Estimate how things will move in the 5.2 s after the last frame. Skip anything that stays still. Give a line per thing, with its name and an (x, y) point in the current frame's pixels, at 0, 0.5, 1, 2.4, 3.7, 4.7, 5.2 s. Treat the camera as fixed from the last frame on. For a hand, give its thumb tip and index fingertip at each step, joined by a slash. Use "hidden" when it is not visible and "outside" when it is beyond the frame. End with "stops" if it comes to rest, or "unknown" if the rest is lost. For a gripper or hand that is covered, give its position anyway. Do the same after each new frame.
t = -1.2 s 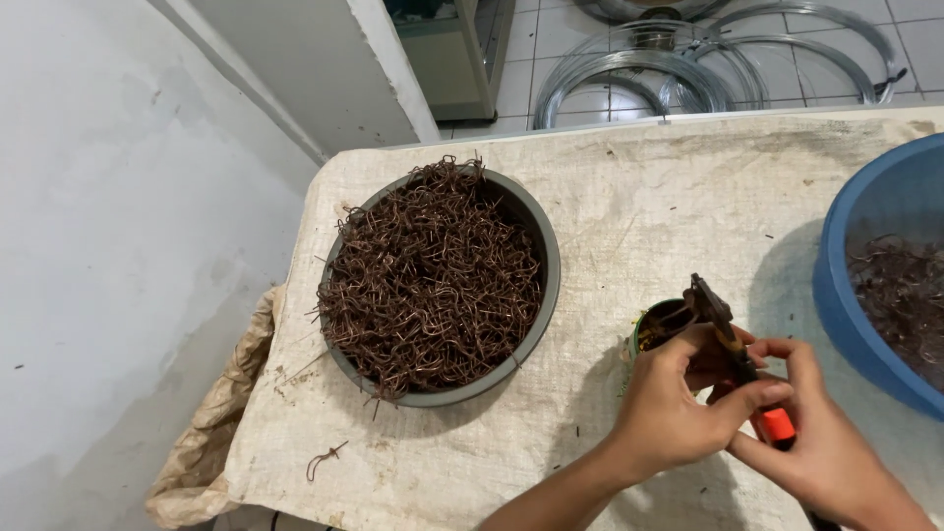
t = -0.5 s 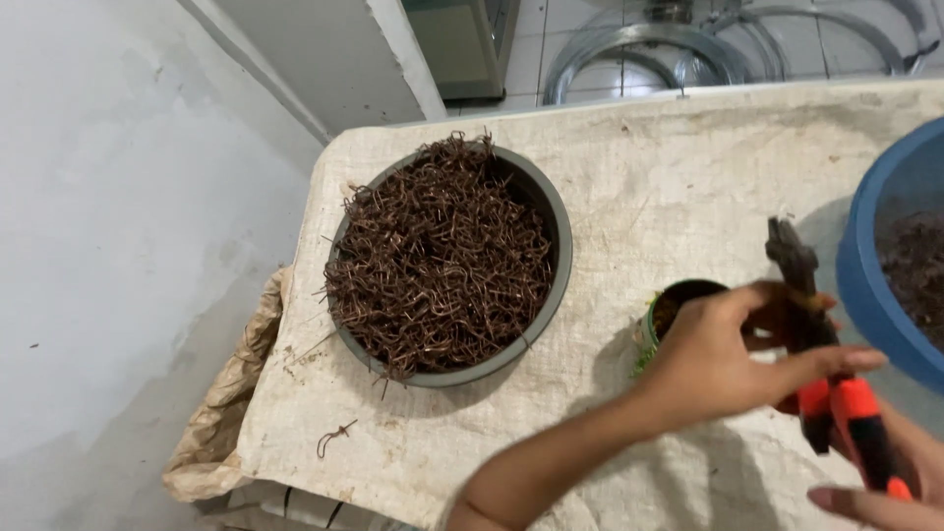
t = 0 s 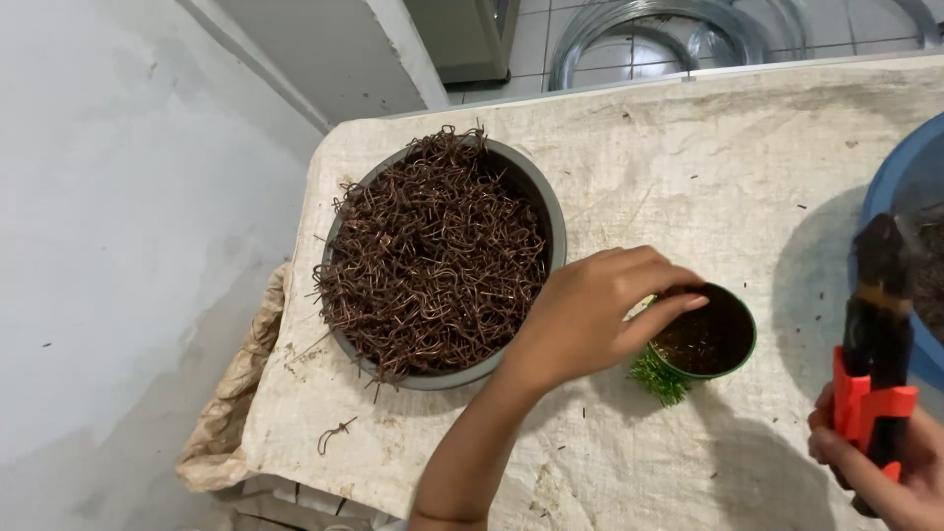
red and black wire cutters: (876, 361) (812, 315) (823, 292) (826, 284) (837, 367) (806, 425) (794, 426)
small bent brown wire piece: hidden hidden hidden hidden (689, 338) (718, 352) (720, 359)
left hand: (693, 304)/(699, 284) (561, 263)/(562, 251) (663, 314)/(678, 316) (700, 348)/(703, 359) (696, 315)/(717, 308) (724, 317)/(758, 335) (730, 331)/(766, 348)
right hand: (817, 430)/(815, 413) (770, 389)/(766, 348) (774, 321)/(765, 324) (770, 325)/(753, 316) (804, 449)/(795, 393) (792, 494)/(773, 436) (771, 480)/(761, 451)

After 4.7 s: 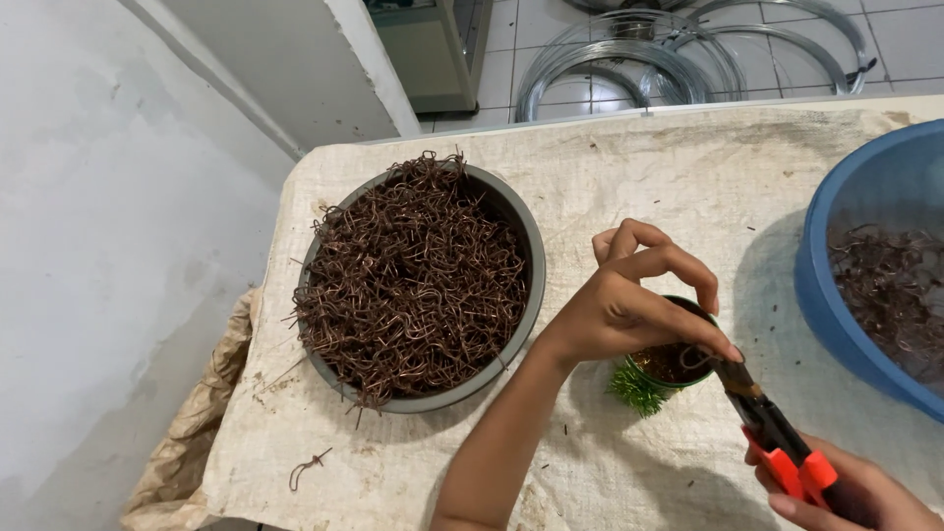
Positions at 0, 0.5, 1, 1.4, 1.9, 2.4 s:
red and black wire cutters: (770, 429) (759, 431) (776, 421) (768, 425) (758, 409) (771, 313)
small bent brown wire piece: (695, 357) (695, 364) (699, 359) (690, 359) (658, 332) (739, 321)
left hand: (698, 324)/(729, 340) (703, 338)/(736, 353) (699, 328)/(733, 341) (685, 335)/(720, 346) (663, 312)/(681, 307) (736, 303)/(751, 291)
right hand: (763, 496)/(742, 441) (742, 484)/(731, 457) (774, 464)/(758, 448) (736, 465)/(743, 456) (740, 456)/(740, 443) (747, 359)/(746, 360)

